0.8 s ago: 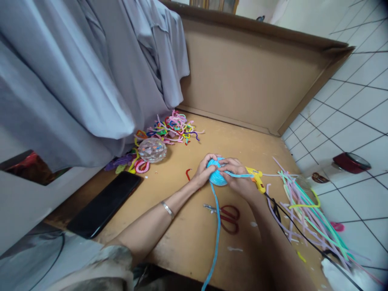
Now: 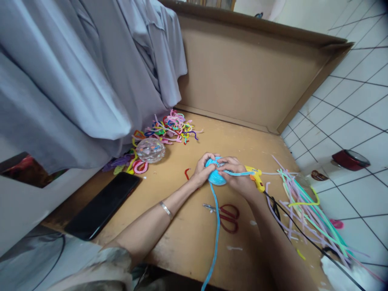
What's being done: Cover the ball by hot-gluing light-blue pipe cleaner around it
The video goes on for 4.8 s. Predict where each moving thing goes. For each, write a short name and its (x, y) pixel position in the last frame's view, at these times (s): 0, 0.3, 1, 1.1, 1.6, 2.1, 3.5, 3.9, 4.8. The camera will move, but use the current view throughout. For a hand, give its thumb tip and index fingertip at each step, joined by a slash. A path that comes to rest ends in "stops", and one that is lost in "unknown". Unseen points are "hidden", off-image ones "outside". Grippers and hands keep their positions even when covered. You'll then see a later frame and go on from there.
left hand: (216, 167)/(214, 162) (217, 166)/(214, 161) (218, 166)/(214, 161) (218, 166)/(214, 161) (219, 166)/(214, 161) (219, 166)/(213, 161) (218, 165)/(213, 160) (217, 164)/(216, 162) (227, 177)/(224, 162)
right hand: (219, 172)/(216, 173) (219, 171)/(218, 164) (218, 173)/(213, 163) (218, 172)/(214, 164) (220, 172)/(218, 157) (219, 175)/(215, 163) (218, 176)/(215, 164) (218, 175)/(216, 159) (223, 176)/(220, 159)

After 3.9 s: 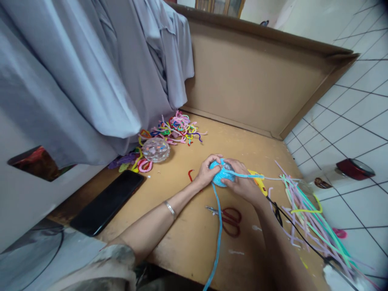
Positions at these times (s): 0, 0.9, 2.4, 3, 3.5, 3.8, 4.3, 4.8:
left hand: (221, 167)/(220, 165) (230, 180)/(228, 165) (228, 183)/(228, 164) (228, 184)/(230, 165) (222, 168)/(224, 165) (223, 169)/(224, 166) (228, 182)/(228, 166) (228, 185)/(229, 168)
right hand: (222, 178)/(220, 161) (227, 179)/(224, 162) (230, 172)/(229, 165) (229, 168)/(229, 170) (226, 171)/(225, 173) (225, 170)/(225, 174) (227, 170)/(227, 172) (227, 173)/(225, 171)

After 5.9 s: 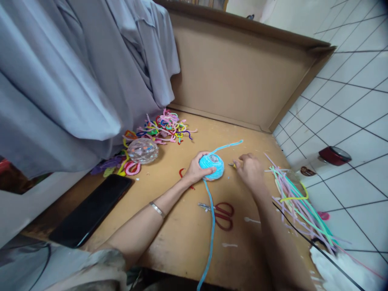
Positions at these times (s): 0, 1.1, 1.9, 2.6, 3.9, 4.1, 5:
yellow hot glue gun: (236, 166) (243, 150) (237, 151) stops
right hand: (234, 161)/(235, 163) (244, 157)/(250, 154) (238, 158)/(241, 154) stops

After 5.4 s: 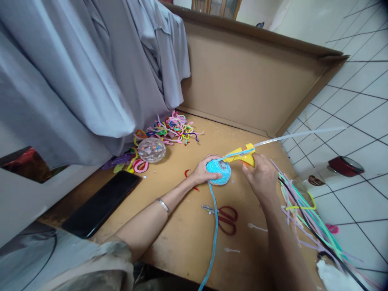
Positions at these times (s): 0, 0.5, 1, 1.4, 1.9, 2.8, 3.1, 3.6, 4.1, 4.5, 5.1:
yellow hot glue gun: (244, 154) (243, 154) (244, 154) (242, 154) (244, 156) (243, 155) (244, 155) (244, 155) (248, 154) (245, 166) (256, 174)
right hand: (246, 163)/(248, 159) (246, 162)/(248, 158) (246, 162)/(248, 158) (245, 163)/(246, 159) (247, 164)/(248, 159) (247, 164)/(248, 159) (247, 163)/(249, 158) (247, 163)/(248, 158) (248, 162)/(252, 162) (246, 170)/(252, 170) (230, 167)/(233, 156)

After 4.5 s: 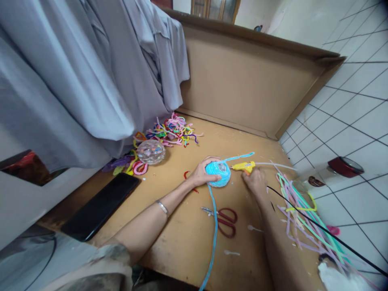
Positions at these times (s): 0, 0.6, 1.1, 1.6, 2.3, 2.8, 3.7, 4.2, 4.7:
yellow hot glue gun: (244, 167) (254, 176) (254, 176) (254, 176) (254, 176) (254, 176) (254, 176) (254, 176) (246, 169)
left hand: (221, 179)/(221, 163) (222, 182)/(223, 165) (224, 184)/(225, 167) (224, 184)/(224, 167) (221, 168)/(223, 167) (218, 166)/(222, 167) stops
right hand: (245, 171)/(252, 171) (229, 168)/(232, 157) (227, 168)/(227, 169) (226, 170)/(225, 172) (224, 172)/(222, 174) (224, 171)/(221, 174) (225, 175)/(221, 172) (248, 181)/(249, 180) (254, 177)/(253, 175)

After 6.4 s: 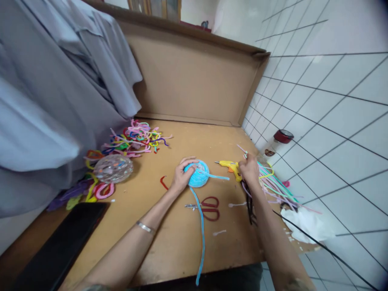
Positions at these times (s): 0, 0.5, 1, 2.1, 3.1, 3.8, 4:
right hand: (243, 161)/(247, 155) (260, 155)/(274, 155) (257, 151)/(267, 152) (233, 140)/(235, 137) (202, 159)/(196, 160) (207, 160)/(200, 159) (206, 160)/(200, 159)

